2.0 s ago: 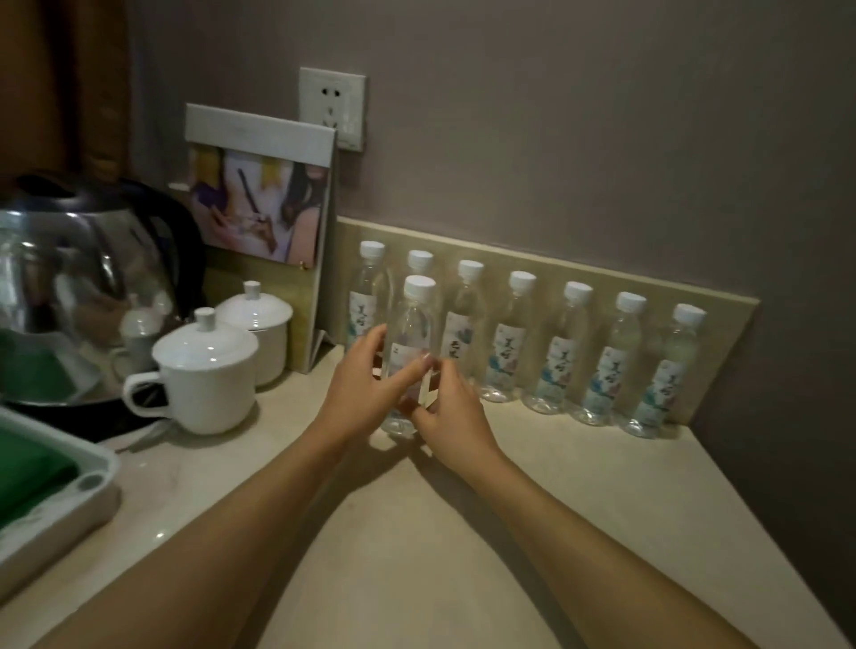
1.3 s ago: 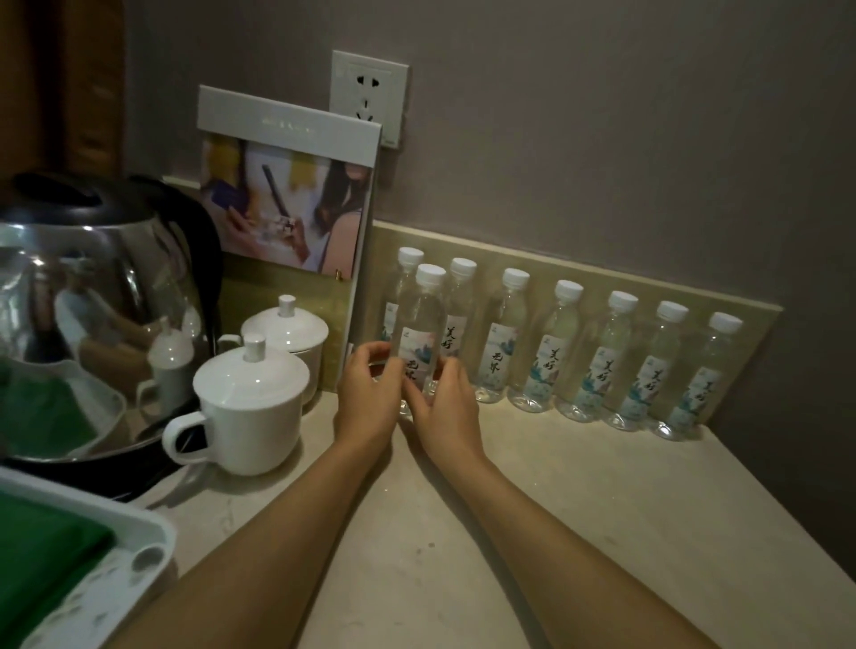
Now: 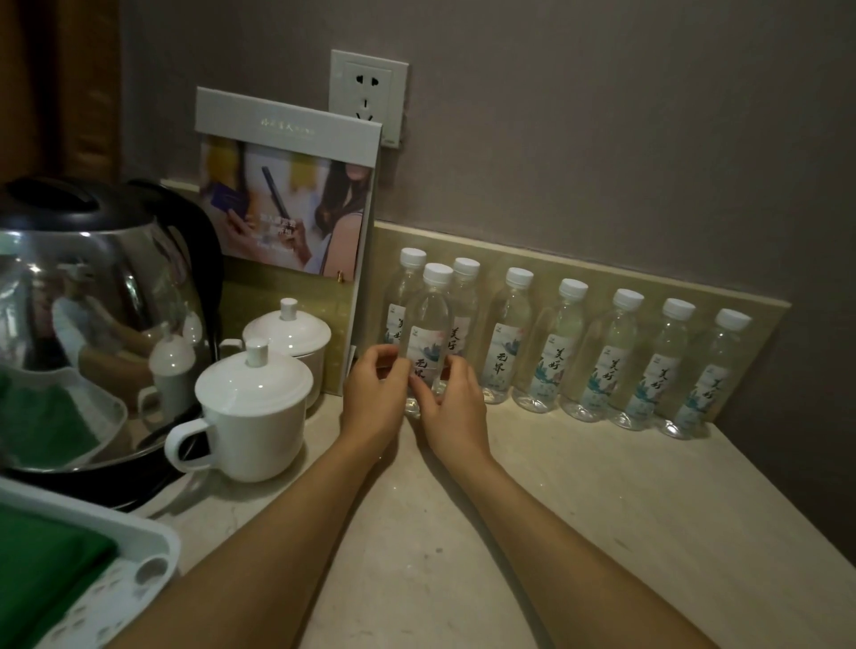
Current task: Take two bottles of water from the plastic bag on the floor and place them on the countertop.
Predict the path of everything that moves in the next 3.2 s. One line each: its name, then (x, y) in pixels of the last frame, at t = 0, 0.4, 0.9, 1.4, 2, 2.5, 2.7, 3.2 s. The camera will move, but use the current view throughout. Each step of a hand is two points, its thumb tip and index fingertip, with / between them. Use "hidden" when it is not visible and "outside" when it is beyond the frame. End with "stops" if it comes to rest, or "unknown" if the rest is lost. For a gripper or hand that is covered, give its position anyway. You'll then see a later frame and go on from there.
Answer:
clear water bottle with white cap: (427, 341) (428, 341) (427, 341) (465, 356) hidden hidden hidden hidden
left hand: (411, 360)/(408, 346) (411, 360)/(409, 345) (405, 361)/(402, 344) (557, 355)/(565, 357) outside outside outside outside
right hand: (414, 370)/(438, 348) (412, 370)/(437, 352) (413, 371)/(438, 353) (573, 380)/(574, 371) outside outside outside outside

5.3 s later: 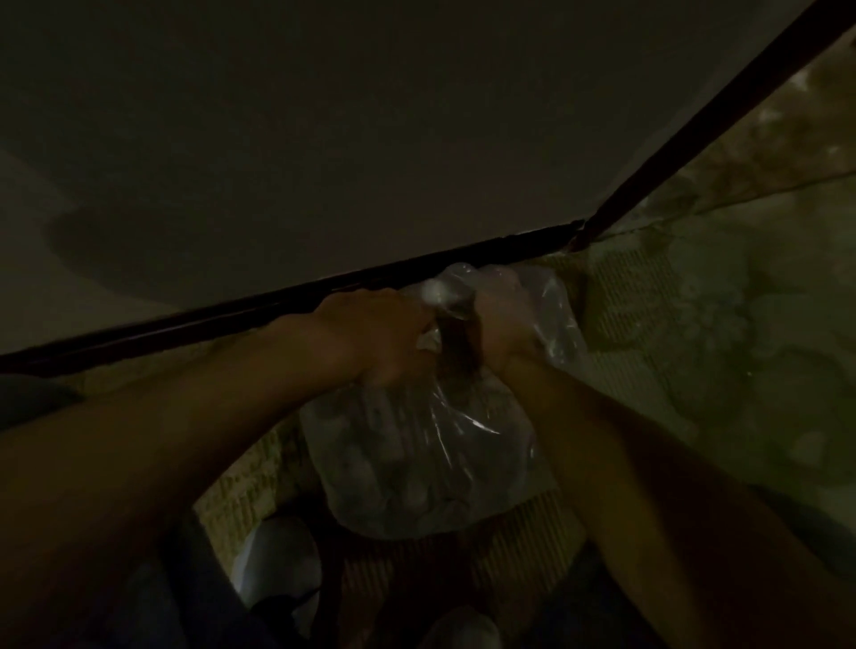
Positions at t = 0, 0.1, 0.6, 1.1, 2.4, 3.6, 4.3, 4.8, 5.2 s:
clear water bottle with white cap: (452, 305) (458, 311) (472, 328) (439, 275) (419, 364) hidden hidden hidden hidden
left hand: (446, 353)/(439, 325) (444, 359)/(434, 339) (463, 367)/(449, 351) (469, 289)/(457, 273) (482, 357)/(472, 344) unknown
right hand: (472, 299)/(475, 287) (475, 293)/(476, 282) (450, 354)/(461, 303) (464, 358)/(466, 358) (525, 279)/(569, 252) unknown

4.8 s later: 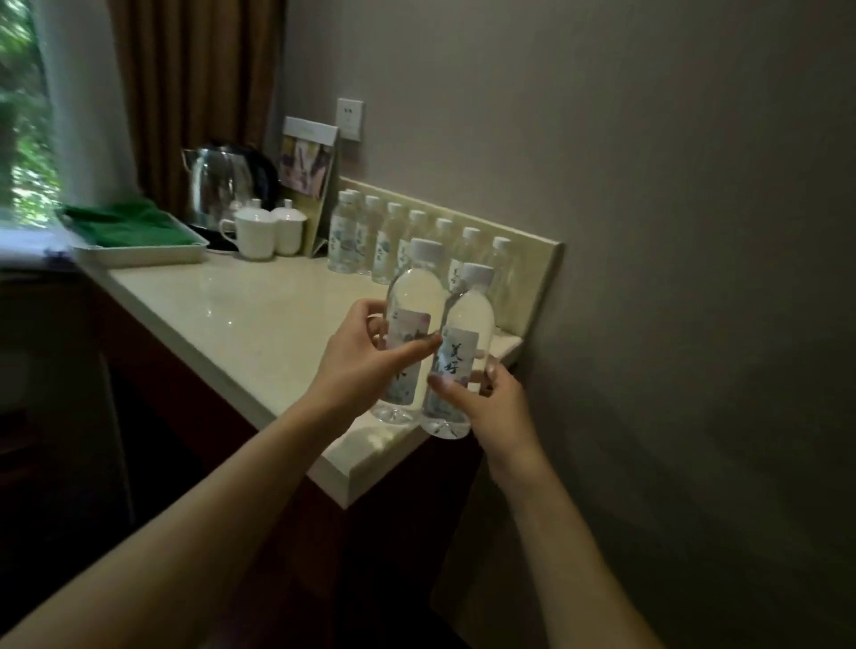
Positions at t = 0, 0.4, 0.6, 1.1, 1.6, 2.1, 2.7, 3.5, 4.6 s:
clear water bottle with white cap: (408, 333) (344, 313) (339, 289) (332, 245) (329, 226) (317, 218) (323, 214) (331, 215) (333, 216)
clear water bottle with white cap: (459, 353) (399, 326) (388, 305) (370, 263) (366, 247) (354, 235) (356, 231) (363, 232) (363, 232)
left hand: (440, 341)/(405, 306) (379, 328)/(347, 301) (370, 308)/(344, 283) (356, 267)/(341, 246) (358, 254)/(350, 240) (351, 265)/(343, 253) (356, 261)/(345, 251) stops
right hand: (430, 378)/(448, 357) (376, 352)/(396, 329) (367, 330)/(388, 310) (355, 285)/(378, 269) (356, 271)/(386, 262) (356, 265)/(386, 264) (364, 263)/(383, 267) (369, 263)/(390, 267) (371, 270)/(390, 270)

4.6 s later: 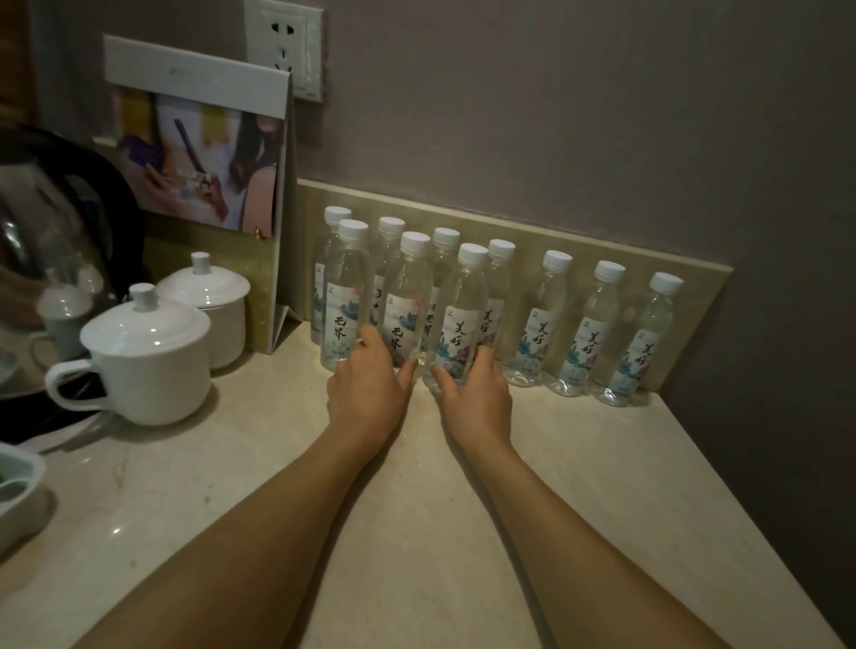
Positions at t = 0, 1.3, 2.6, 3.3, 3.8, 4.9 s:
clear water bottle with white cap: (405, 306) (395, 309) (585, 384) hidden hidden hidden
clear water bottle with white cap: (459, 318) (455, 319) (623, 387) hidden hidden hidden
left hand: (415, 354)/(380, 339) (408, 364)/(385, 348) outside outside outside outside
right hand: (441, 363)/(468, 352) (435, 367)/(466, 356) outside outside outside outside

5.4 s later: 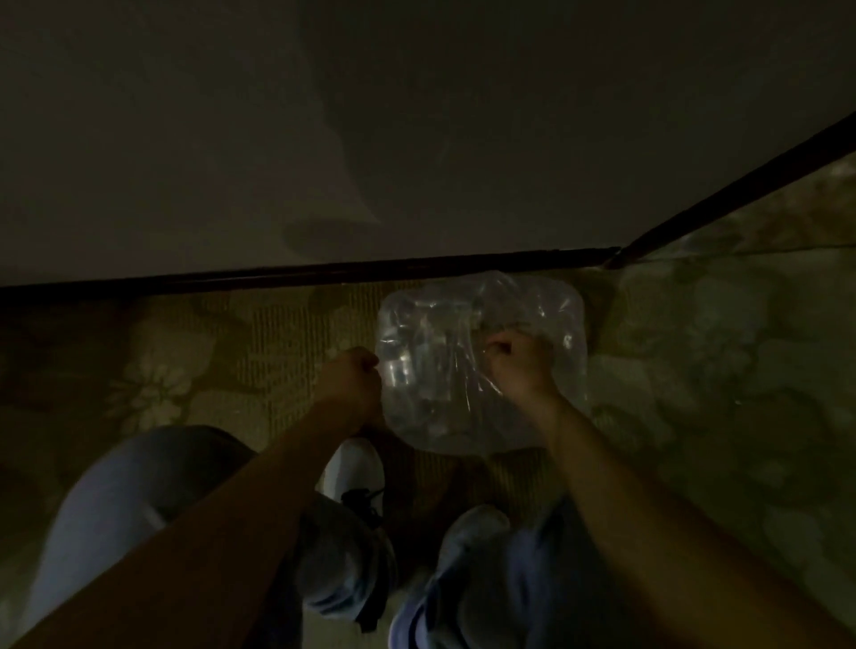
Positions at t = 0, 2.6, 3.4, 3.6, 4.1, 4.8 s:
clear water bottle with white cap: hidden (359, 355) (308, 340) (308, 350) hidden hidden
clear water bottle with white cap: hidden (442, 371) (517, 328) (503, 345) hidden hidden
left hand: (368, 367)/(372, 361) (374, 353)/(355, 342) (338, 335)/(289, 316) (331, 323)/(262, 296) unknown
right hand: (496, 350)/(482, 348) (432, 355)/(434, 352) (481, 346)/(522, 300) (493, 337)/(576, 318) unknown

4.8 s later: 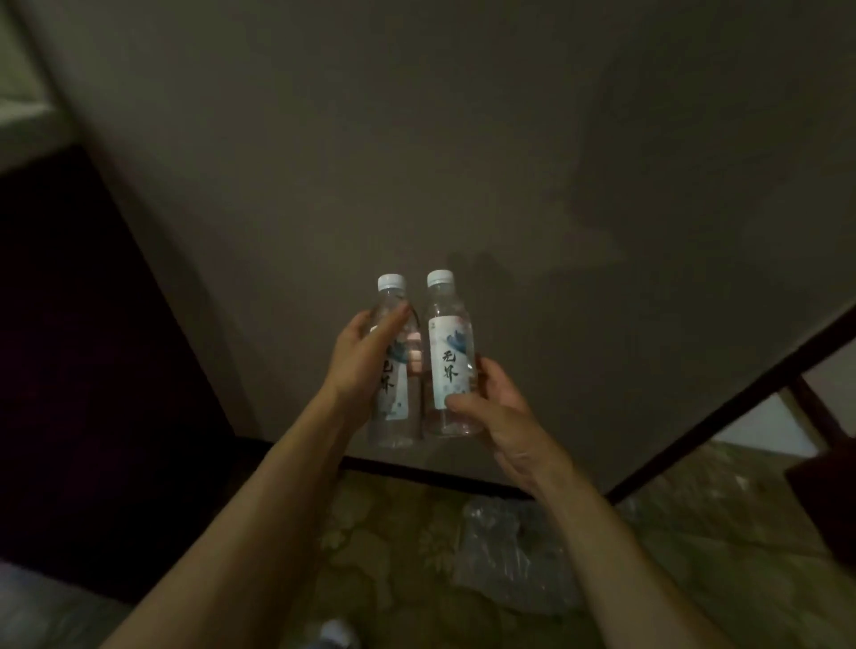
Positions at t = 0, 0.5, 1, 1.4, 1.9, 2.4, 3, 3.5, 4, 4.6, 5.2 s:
clear water bottle with white cap: (395, 361) outside outside outside outside outside outside outside outside outside outside
clear water bottle with white cap: (451, 355) (82, 177) outside outside outside outside outside outside outside outside outside
left hand: (405, 310)/(402, 318) outside outside outside outside outside outside outside outside outside outside
right hand: (444, 400)/(454, 359) (28, 223)/(117, 180) outside outside outside outside outside outside outside outside outside

